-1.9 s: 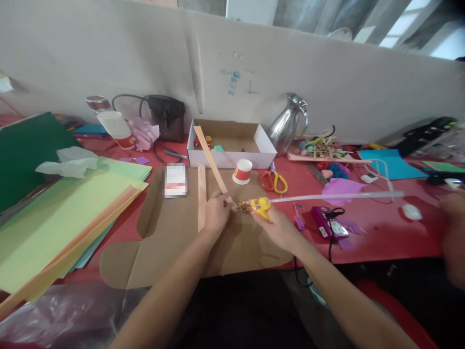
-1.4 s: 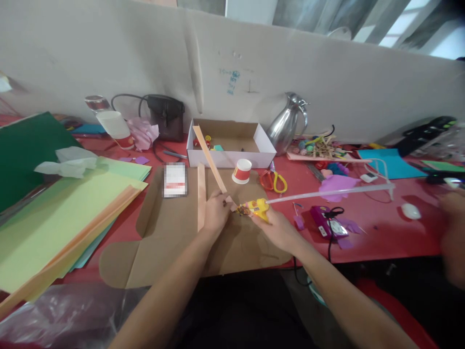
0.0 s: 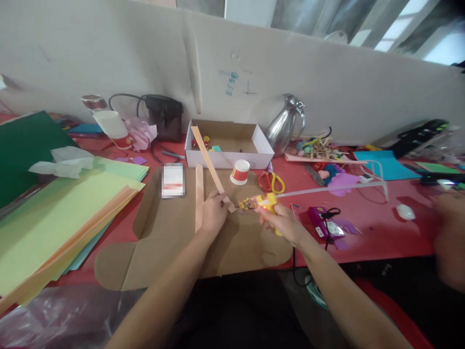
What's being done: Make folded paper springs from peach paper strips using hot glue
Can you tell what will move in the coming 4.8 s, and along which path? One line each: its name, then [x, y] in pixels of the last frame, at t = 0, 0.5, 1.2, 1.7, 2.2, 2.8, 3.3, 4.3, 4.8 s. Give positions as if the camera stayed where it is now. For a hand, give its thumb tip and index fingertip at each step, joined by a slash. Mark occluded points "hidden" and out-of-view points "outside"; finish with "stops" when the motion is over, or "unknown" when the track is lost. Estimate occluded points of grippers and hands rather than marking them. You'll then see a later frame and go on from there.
yellow hot glue gun: [266, 203] [278, 201] [283, 209] stops
peach paper strip: [210, 165] [160, 141] [92, 184] [104, 181] [117, 185] [129, 187] [138, 187] [139, 206] [80, 227]
peach paper strip: [199, 198] [199, 198] [207, 195] [191, 212] [196, 210] [199, 211] [230, 198] [225, 207] [196, 198]
left hand: [226, 203]/[231, 194] [198, 188]/[196, 172] [139, 216]/[129, 199] [150, 214]/[147, 201] [158, 215]/[153, 203] [166, 224]/[158, 205] [172, 228]/[172, 214] [194, 241]/[192, 236] [181, 239]/[178, 235]
right hand: [260, 207]/[259, 217] [274, 197]/[280, 201] [187, 231]/[186, 237] [193, 221]/[165, 227] [188, 221]/[163, 223] [191, 222]/[168, 226] [197, 230]/[177, 235] [198, 236]/[198, 242] [182, 230]/[185, 234]

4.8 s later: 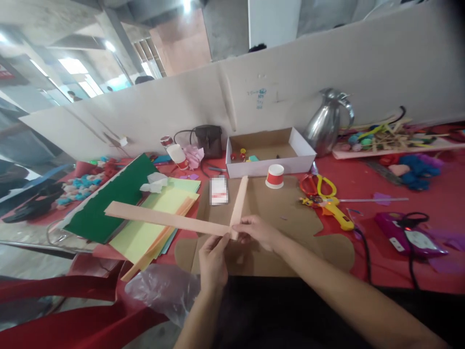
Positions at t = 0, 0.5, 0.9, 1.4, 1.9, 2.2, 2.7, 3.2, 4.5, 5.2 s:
peach paper strip: [171, 220] [178, 230] [158, 233] [342, 269] [327, 269] [306, 216] [296, 200] [392, 210] [262, 270] [284, 185]
peach paper strip: [239, 202] [250, 201] [250, 196] [249, 201] [245, 202] [240, 204] [238, 202] [255, 190] [213, 215] [209, 217]
left hand: [230, 234]/[228, 231] [241, 234]/[240, 232] [234, 241]/[233, 236] [238, 243]/[239, 230] [246, 236]/[243, 233] [244, 232]/[241, 233] [245, 224]/[245, 226] [274, 205]/[276, 207] [253, 208]/[254, 213] [252, 209]/[251, 210]
right hand: [231, 227]/[232, 231] [241, 224]/[242, 230] [236, 227]/[237, 235] [238, 225]/[240, 231] [241, 229]/[242, 233] [252, 225]/[247, 223] [252, 229]/[248, 224] [281, 213]/[274, 212] [263, 216]/[255, 215] [260, 212]/[260, 211]

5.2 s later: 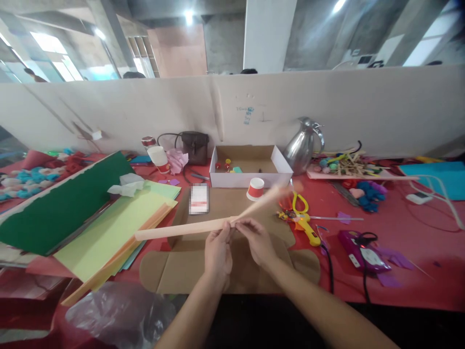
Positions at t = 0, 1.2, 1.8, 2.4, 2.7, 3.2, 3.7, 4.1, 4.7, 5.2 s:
peach paper strip: [263, 201] [257, 186] [249, 194] [240, 192] [237, 193] [231, 190] [224, 183] [220, 183] [216, 178] [258, 268]
peach paper strip: [185, 229] [192, 204] [198, 203] [285, 239] [288, 225] [293, 225] [283, 216] [280, 212] [266, 205] [264, 203]
left hand: [231, 222]/[230, 224] [229, 226]/[228, 224] [230, 232]/[236, 227] [224, 238]/[231, 220] [229, 237]/[236, 221] [233, 223]/[234, 223] [231, 224]/[231, 223] [231, 224]/[230, 223] [224, 217]/[224, 214] [225, 220]/[227, 218]
right hand: [238, 226]/[238, 225] [234, 225]/[232, 229] [234, 223]/[235, 228] [233, 235]/[230, 224] [237, 226]/[233, 222] [239, 227]/[238, 232] [238, 224]/[236, 228] [236, 223]/[235, 223] [229, 216]/[230, 216] [229, 217]/[228, 220]

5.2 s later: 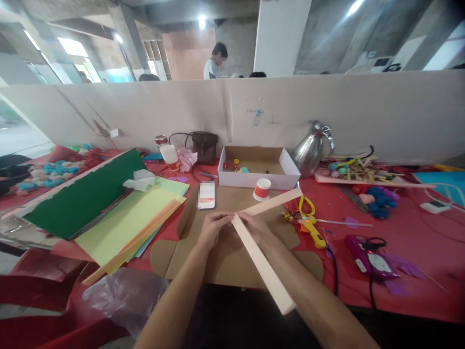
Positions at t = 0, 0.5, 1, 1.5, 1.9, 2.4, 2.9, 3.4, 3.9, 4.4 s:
peach paper strip: [262, 264] [256, 265] [260, 249] [263, 205] [267, 202] [267, 203] [270, 202] [266, 202] [249, 194] [243, 183]
peach paper strip: [270, 203] [272, 202] [237, 177] [219, 178] [215, 180] [217, 182] [261, 264] [260, 271] [255, 248] [268, 222]
left hand: [232, 217]/[234, 215] [233, 217]/[232, 216] [227, 214]/[225, 213] [229, 211]/[226, 211] [232, 215]/[228, 214] [233, 217]/[229, 214] [233, 217]/[234, 216] [235, 218]/[234, 216] [227, 211]/[225, 204] [228, 214]/[226, 208]

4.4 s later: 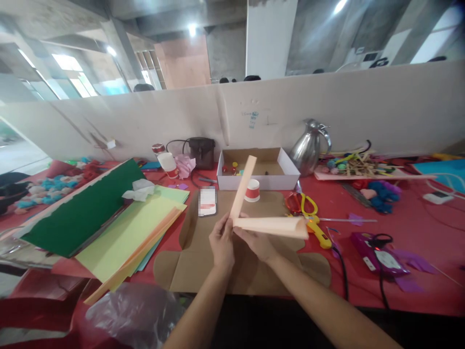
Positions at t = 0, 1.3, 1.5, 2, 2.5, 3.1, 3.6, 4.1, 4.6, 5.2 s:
peach paper strip: [243, 187] [223, 198] [220, 196] [233, 211] [252, 249] [252, 253] [270, 229] [270, 208] stops
peach paper strip: [271, 226] [273, 207] [273, 207] [274, 206] [274, 207] [252, 204] [218, 190] [228, 195] [228, 193] [227, 191]
left hand: [230, 220]/[228, 213] [237, 222]/[238, 223] [237, 222]/[238, 220] [237, 223]/[239, 222] [237, 223]/[240, 220] [233, 221]/[232, 212] [234, 222]/[232, 217] [240, 224]/[239, 220] [240, 224]/[237, 221] [235, 221]/[235, 221]
right hand: [236, 227]/[233, 215] [240, 221]/[240, 223] [240, 220]/[240, 220] [241, 220]/[240, 220] [242, 219]/[241, 220] [243, 216]/[240, 217] [239, 225]/[235, 214] [244, 217]/[243, 224] stops

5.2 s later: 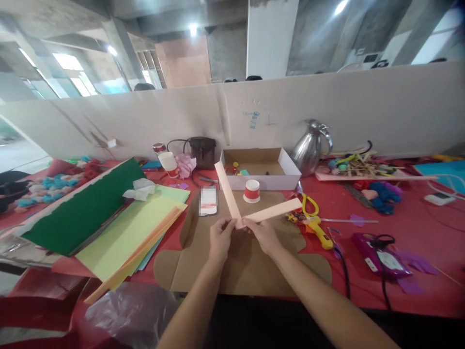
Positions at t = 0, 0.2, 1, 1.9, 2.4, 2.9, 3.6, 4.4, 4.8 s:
peach paper strip: [272, 211] [271, 211] [273, 210] [273, 209] [272, 209] [271, 210] [226, 191] [225, 196] [225, 196]
peach paper strip: [228, 191] [227, 192] [230, 196] [237, 235] [268, 267] [269, 267] [274, 213] [271, 205] [269, 205]

